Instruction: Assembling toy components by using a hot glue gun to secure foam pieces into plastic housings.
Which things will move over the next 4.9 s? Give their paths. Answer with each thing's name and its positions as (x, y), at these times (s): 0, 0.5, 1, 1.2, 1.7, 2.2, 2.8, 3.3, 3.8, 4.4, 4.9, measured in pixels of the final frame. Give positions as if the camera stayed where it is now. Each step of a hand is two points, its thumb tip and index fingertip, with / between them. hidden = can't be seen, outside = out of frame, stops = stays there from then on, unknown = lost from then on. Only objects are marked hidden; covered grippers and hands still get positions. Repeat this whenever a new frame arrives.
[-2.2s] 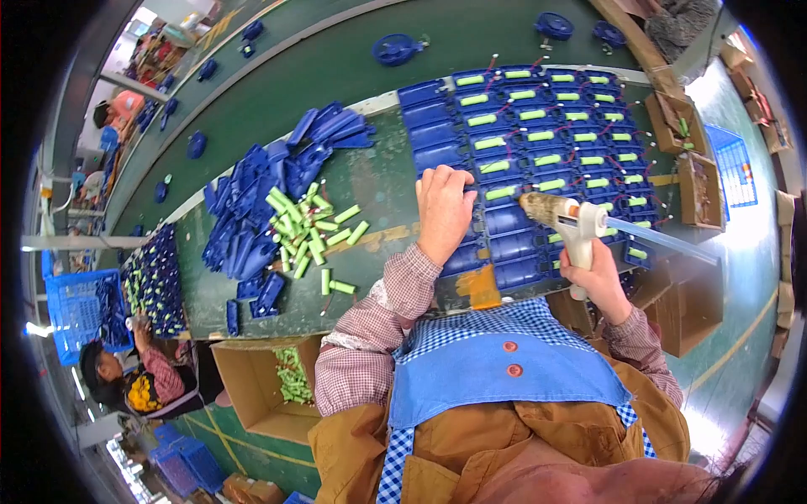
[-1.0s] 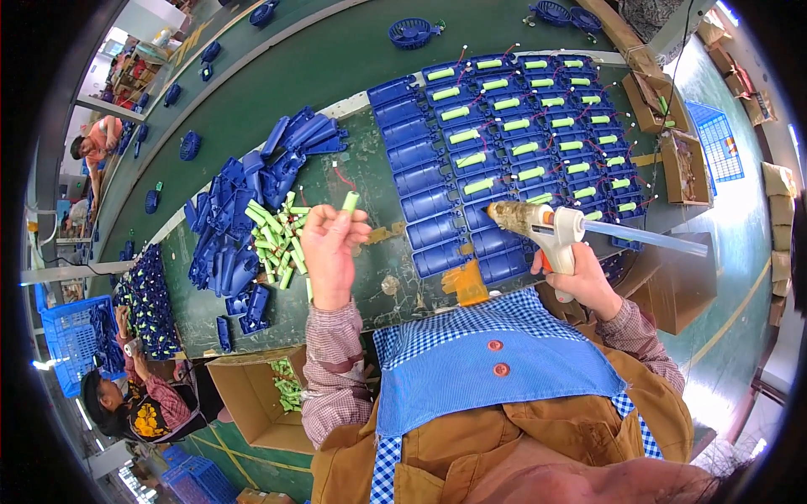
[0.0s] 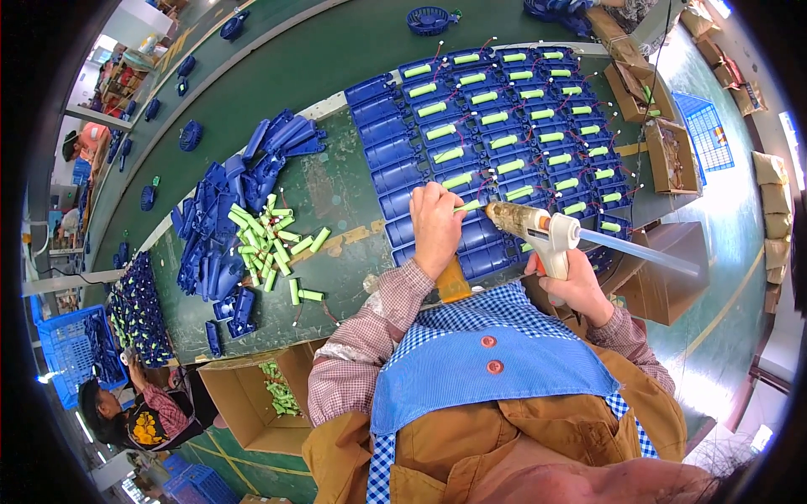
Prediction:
white hot glue gun: (546, 234) (538, 234) (549, 224) (545, 223) (545, 247) (536, 253) (553, 261) (548, 259) (558, 253) (552, 265) (535, 279)
light green wired cylinder: (310, 295) (310, 295) (295, 283) (311, 285) (353, 249) (423, 236) (475, 233) stops
light green wired cylinder: (294, 291) (294, 291) (294, 291) (294, 291) (294, 291) (294, 291) (294, 291) (294, 291) (311, 278) (335, 259) (427, 255)
left hand: (462, 215)/(458, 205) (456, 219)/(453, 204) (313, 297)/(319, 280) (313, 289)/(311, 278) (346, 255)/(351, 244) (418, 242)/(418, 229) (468, 240)/(467, 231) (466, 242)/(465, 231) (311, 273)/(306, 264) (328, 267)/(323, 257) (423, 259)/(421, 253)
right hand: (542, 283)/(533, 253) (537, 283)/(535, 272) (549, 273)/(540, 254) (546, 276)/(534, 254) (541, 297)/(532, 278) (534, 303)/(529, 279) (547, 309)/(539, 282) (542, 308)/(540, 290) (557, 304)/(544, 288) (548, 318)/(535, 290) (538, 324)/(530, 304)

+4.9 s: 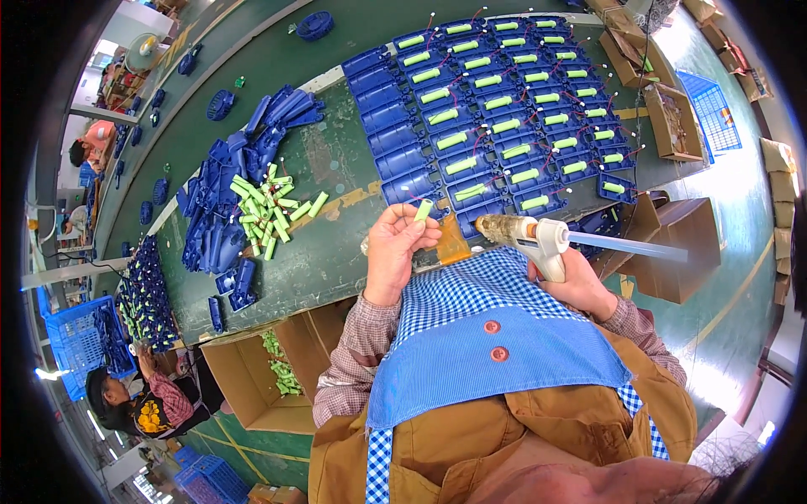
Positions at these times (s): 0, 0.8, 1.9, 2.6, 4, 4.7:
white hot glue gun: (536, 238) (559, 246) (577, 233) (563, 195) (396, 41) (411, 41)
light green wired cylinder: (422, 213) (480, 218) stops
light green wired cylinder: hidden hidden hidden (292, 211) (334, 74) (357, 66)
left hand: (420, 218)/(418, 213) (475, 225)/(472, 217) (360, 214)/(357, 207) (305, 217)/(299, 208) (337, 81)/(332, 77) (359, 72)/(350, 68)
right hand: (542, 287)/(532, 265) (556, 292)/(549, 272) (575, 289)/(556, 257) (571, 255)/(551, 224) (413, 78)/(398, 62) (427, 78)/(413, 64)

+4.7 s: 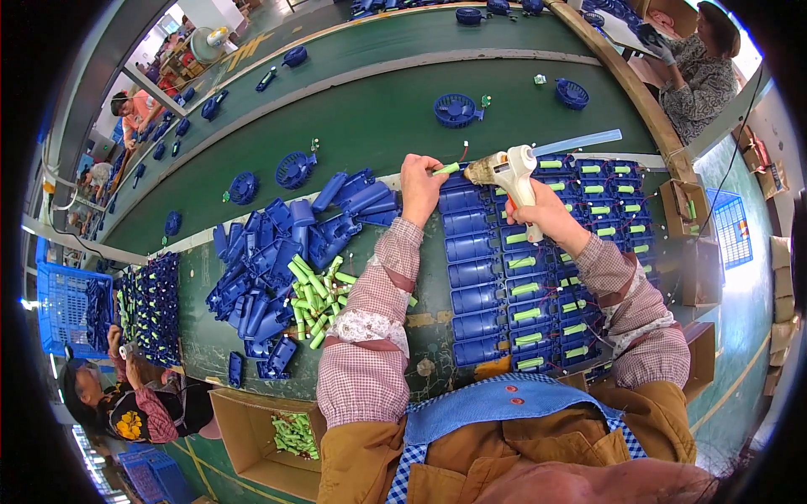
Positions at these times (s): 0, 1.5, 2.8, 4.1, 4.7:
white hot glue gun: (511, 170) (521, 169) (515, 187) (537, 170) (557, 184)
light green wired cylinder: (412, 301) (412, 301) (450, 196) (455, 201) (455, 201)
left hand: (443, 176)/(436, 168) (407, 283)/(413, 277) (449, 203)/(444, 196) (398, 256)/(397, 247) (354, 316)/(336, 308)
right hand: (518, 218)/(505, 193) (524, 219)/(514, 195) (527, 239)/(516, 216) (548, 227)/(532, 202) (583, 241)/(562, 207)

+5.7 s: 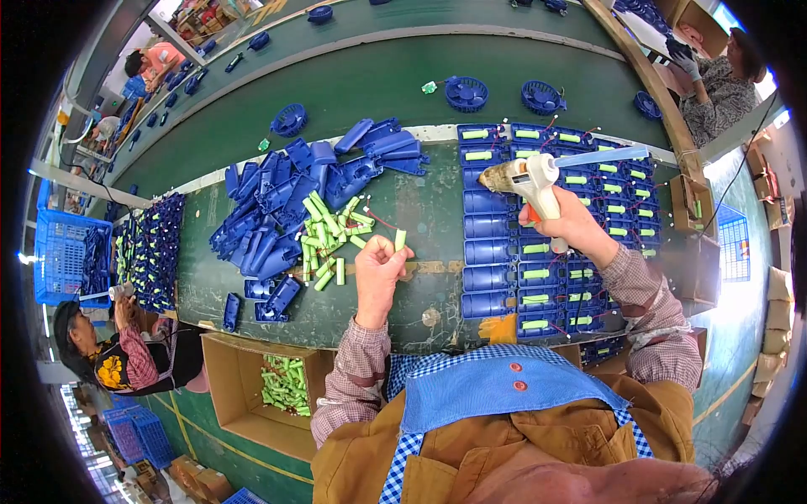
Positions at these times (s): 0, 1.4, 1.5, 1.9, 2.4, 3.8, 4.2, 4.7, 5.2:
white hot glue gun: (531, 178) (544, 181) (541, 179) (542, 185) (554, 182) (553, 188) (550, 198) (528, 203) (547, 209)
light green wired cylinder: (400, 241) (484, 180) stops
light green wired cylinder: hidden hidden hidden hidden hidden (366, 222) (362, 216) (436, 207) (480, 199)
left hand: (404, 250)/(390, 257) (477, 185)/(475, 178) (477, 185)/(475, 178) (476, 184)/(474, 178) (405, 205)/(405, 194) (366, 231)/(361, 219) (366, 225)/(357, 213) (431, 217)/(427, 207) (474, 205)/(471, 194)
right hand: (540, 228)/(527, 202) (547, 229)/(537, 204) (543, 227)/(536, 204) (547, 233)/(542, 212) (555, 231)/(545, 209) (554, 237)/(543, 213) (550, 248)/(537, 221) (531, 252)/(525, 231) (550, 261)/(541, 234)

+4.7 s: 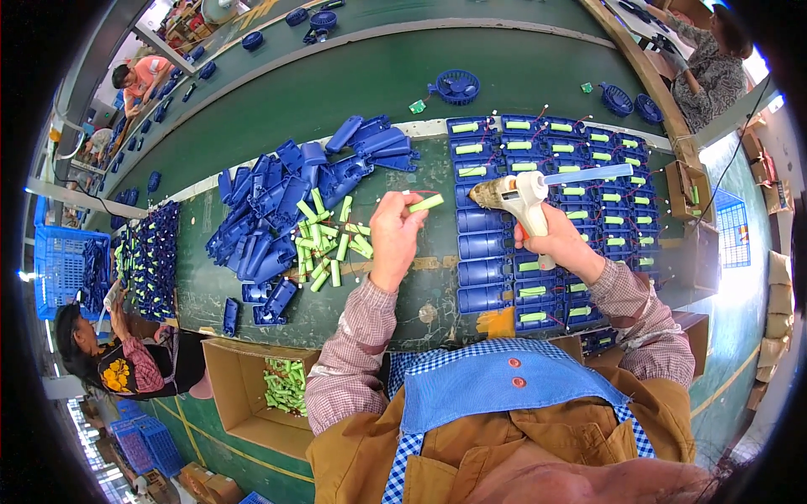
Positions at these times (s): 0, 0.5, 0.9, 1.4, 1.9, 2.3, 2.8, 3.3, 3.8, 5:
white hot glue gun: (521, 195) (540, 201) (537, 200) (541, 204) (546, 202) (550, 207) (537, 222) (531, 225) (551, 234) (550, 230)
light green wired cylinder: (426, 203) (472, 193) stops
light green wired cylinder: hidden hidden hidden hidden hidden (341, 211) (369, 222) (450, 217) (479, 219) (476, 221)
left hand: (423, 213)/(418, 204) (466, 199)/(463, 188) (470, 200)/(468, 193) (451, 201)/(450, 189) (359, 234)/(362, 222) (338, 215)/(332, 201) (372, 226)/(367, 212) (449, 227)/(447, 215) (470, 224)/(471, 214) (372, 238)/(376, 234)
right hand: (526, 245)/(518, 223) (545, 253)/(535, 226) (537, 249)/(532, 225) (541, 255)/(539, 236) (546, 255)/(536, 228) (548, 259)/(538, 235) (543, 274)/(531, 248) (535, 274)/(531, 254) (550, 283)/(544, 259) (547, 282)/(541, 258)

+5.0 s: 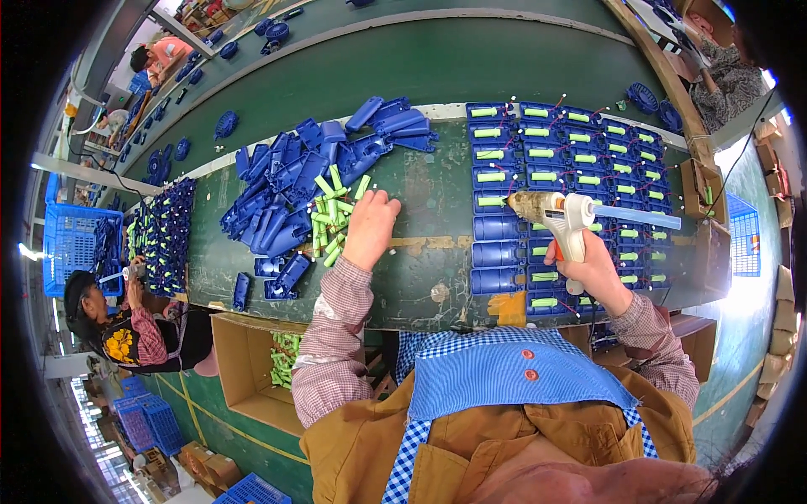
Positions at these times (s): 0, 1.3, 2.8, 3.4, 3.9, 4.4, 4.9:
white hot glue gun: (565, 215) (554, 239) (569, 246) (568, 254) (541, 268) (561, 274) (561, 271)
light green wired cylinder: hidden (452, 220) (493, 227) stops
light green wired cylinder: (363, 186) (363, 186) (363, 186) (352, 177) (406, 225) (484, 247) (494, 251)
left hand: (388, 215)/(392, 212) (453, 226)/(452, 216) (412, 195)/(411, 187) (350, 181)/(352, 170) (399, 228)/(393, 228) (481, 254)/(475, 243) (487, 257)/(484, 248)
right hand: (560, 267)/(555, 243) (554, 287)/(554, 270) (562, 296)/(558, 276) (561, 304)/(555, 283) (543, 315)/(538, 296) (558, 321)/(554, 296) (554, 318)/(550, 292)

